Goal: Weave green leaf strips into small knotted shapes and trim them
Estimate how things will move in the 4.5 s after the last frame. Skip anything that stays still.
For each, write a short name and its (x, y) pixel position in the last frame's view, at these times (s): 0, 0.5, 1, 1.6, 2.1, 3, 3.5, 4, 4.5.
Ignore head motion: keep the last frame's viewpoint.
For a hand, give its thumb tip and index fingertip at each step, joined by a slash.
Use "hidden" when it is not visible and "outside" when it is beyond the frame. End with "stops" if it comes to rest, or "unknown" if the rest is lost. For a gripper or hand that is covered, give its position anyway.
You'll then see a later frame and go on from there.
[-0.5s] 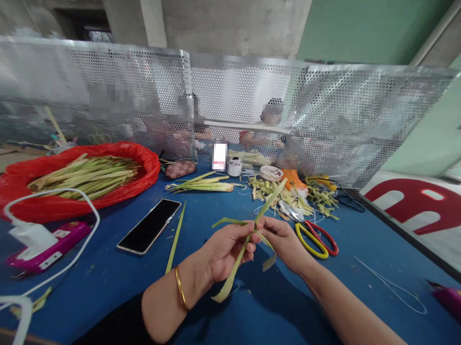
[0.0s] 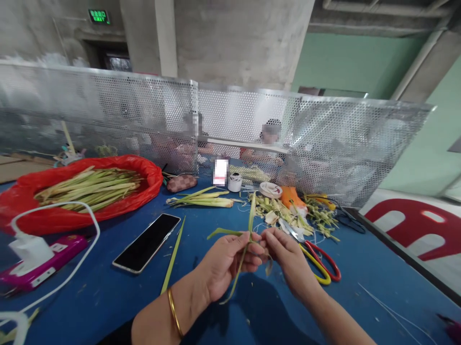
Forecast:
knotted green leaf strips: (252, 238) (246, 239) (244, 237) (247, 236) (247, 236) (260, 257) (250, 242) (250, 244) (264, 267)
left hand: (252, 231)/(259, 239) (254, 238)/(255, 242) (255, 241)/(253, 238) (256, 242)/(257, 234) (257, 241)/(253, 235) (270, 261)/(267, 269) (259, 246)/(257, 245) (257, 251)/(258, 250) (275, 273)/(275, 287)
right hand: (263, 232)/(261, 240) (267, 241)/(265, 252) (266, 239)/(261, 243) (250, 256)/(257, 275) (264, 245)/(266, 259) (260, 239)/(265, 252) (259, 247)/(261, 257) (264, 245)/(264, 252) (257, 251)/(263, 258)

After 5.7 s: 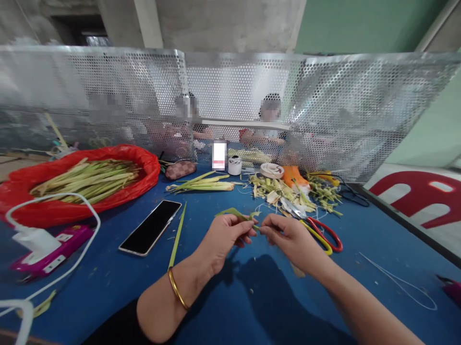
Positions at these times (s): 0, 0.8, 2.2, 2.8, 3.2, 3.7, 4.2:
knotted green leaf strips: (250, 220) (260, 232) (250, 217) (249, 221) (251, 222) (258, 233) (255, 222)
left hand: (256, 222)/(257, 225) (263, 227)/(263, 239) (258, 221)/(256, 216) (257, 223)/(254, 224) (257, 220)/(256, 227) (260, 236)/(262, 239) (260, 228)/(262, 223)
right hand: (262, 229)/(267, 240) (259, 221)/(264, 232) (256, 228)/(258, 240) (262, 225)/(262, 237) (259, 222)/(257, 230) (259, 222)/(265, 233) (268, 214)/(269, 223)

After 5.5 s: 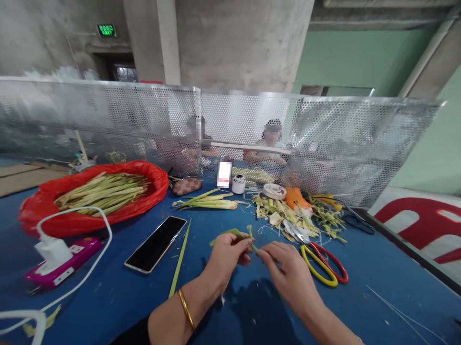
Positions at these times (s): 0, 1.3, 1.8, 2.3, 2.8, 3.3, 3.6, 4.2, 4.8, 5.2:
knotted green leaf strips: (249, 240) (265, 254) (263, 254) (262, 261) (239, 241) (247, 248) (251, 247) (244, 239) (260, 255) (265, 257)
left hand: (256, 238)/(252, 241) (272, 261)/(270, 273) (268, 262)/(269, 278) (274, 259)/(273, 277) (244, 233)/(248, 233) (254, 240)/(256, 244) (253, 238)/(258, 243) (245, 231)/(251, 235) (266, 249)/(267, 262) (269, 263)/(275, 268)
right hand: (260, 248)/(258, 261) (265, 246)/(268, 257) (261, 250)/(262, 259) (263, 252)/(264, 261) (252, 273)/(243, 267) (247, 276)/(241, 281) (266, 239)/(266, 247) unknown

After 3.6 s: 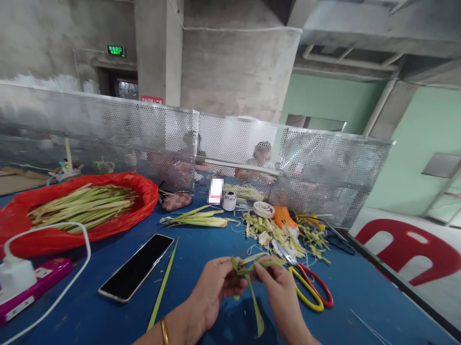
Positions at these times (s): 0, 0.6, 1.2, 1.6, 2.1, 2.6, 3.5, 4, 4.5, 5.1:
knotted green leaf strips: (241, 267) (234, 258) (250, 275) (254, 278) (251, 270) (245, 268) stops
left hand: (244, 257)/(248, 263) (236, 250)/(242, 253) (256, 269)/(256, 284) (259, 284)/(264, 289) (264, 278)/(258, 284) (256, 261)/(249, 270) (252, 271)/(253, 265) (251, 271)/(252, 267) (253, 275)/(253, 268) (252, 275)/(255, 268)

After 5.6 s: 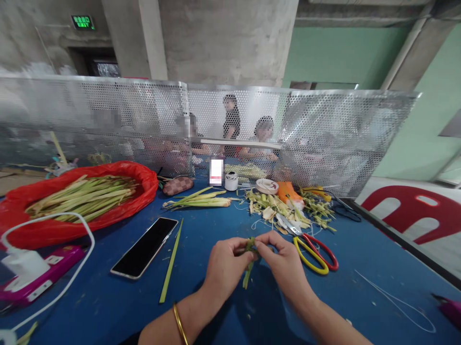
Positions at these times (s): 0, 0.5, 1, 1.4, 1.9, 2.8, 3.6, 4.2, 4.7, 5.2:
knotted green leaf strips: (250, 246) (250, 246) (249, 249) (261, 266) (268, 276) (250, 248) (239, 234) (242, 233) stops
left hand: (254, 255)/(258, 247) (258, 252)/(260, 246) (255, 253)/(258, 257) (263, 271)/(262, 279) (273, 297)/(270, 300) (258, 246)/(256, 254) (252, 240)/(249, 236) (251, 237)/(252, 234) (248, 236)/(250, 234) (252, 239)/(251, 234)
right hand: (256, 241)/(255, 249) (256, 242)/(253, 244) (257, 243)/(256, 244) (254, 247)/(259, 258) (270, 222)/(271, 235) (262, 241)/(260, 251) (249, 250)/(255, 266) (249, 253)/(248, 260) (243, 275)/(246, 292) (255, 243)/(256, 245)

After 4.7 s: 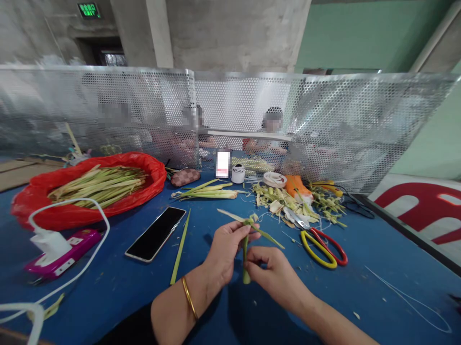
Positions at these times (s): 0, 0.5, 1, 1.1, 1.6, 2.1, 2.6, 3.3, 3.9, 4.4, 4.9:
knotted green leaf strips: (251, 223) (250, 224) (255, 232) (257, 233) (260, 238) (272, 262) (251, 227) (252, 223) (252, 228) (250, 222) (249, 227)
left hand: (255, 227)/(257, 225) (259, 230)/(258, 225) (262, 239)/(263, 235) (265, 241)/(265, 237) (269, 247)/(267, 247) (276, 272)/(279, 278) (257, 234)/(261, 232) (255, 226)/(260, 225) (260, 228)/(261, 233) (258, 226)/(256, 223) (256, 230)/(253, 224)
right hand: (249, 264)/(252, 279) (262, 234)/(263, 236) (270, 226)/(264, 225) (267, 228)/(263, 233) (268, 232)/(268, 239) (261, 230)/(267, 240) (260, 234)/(265, 248) (260, 241)/(256, 241) (248, 251)/(258, 266) (259, 240)/(263, 240) (267, 243)/(273, 259)

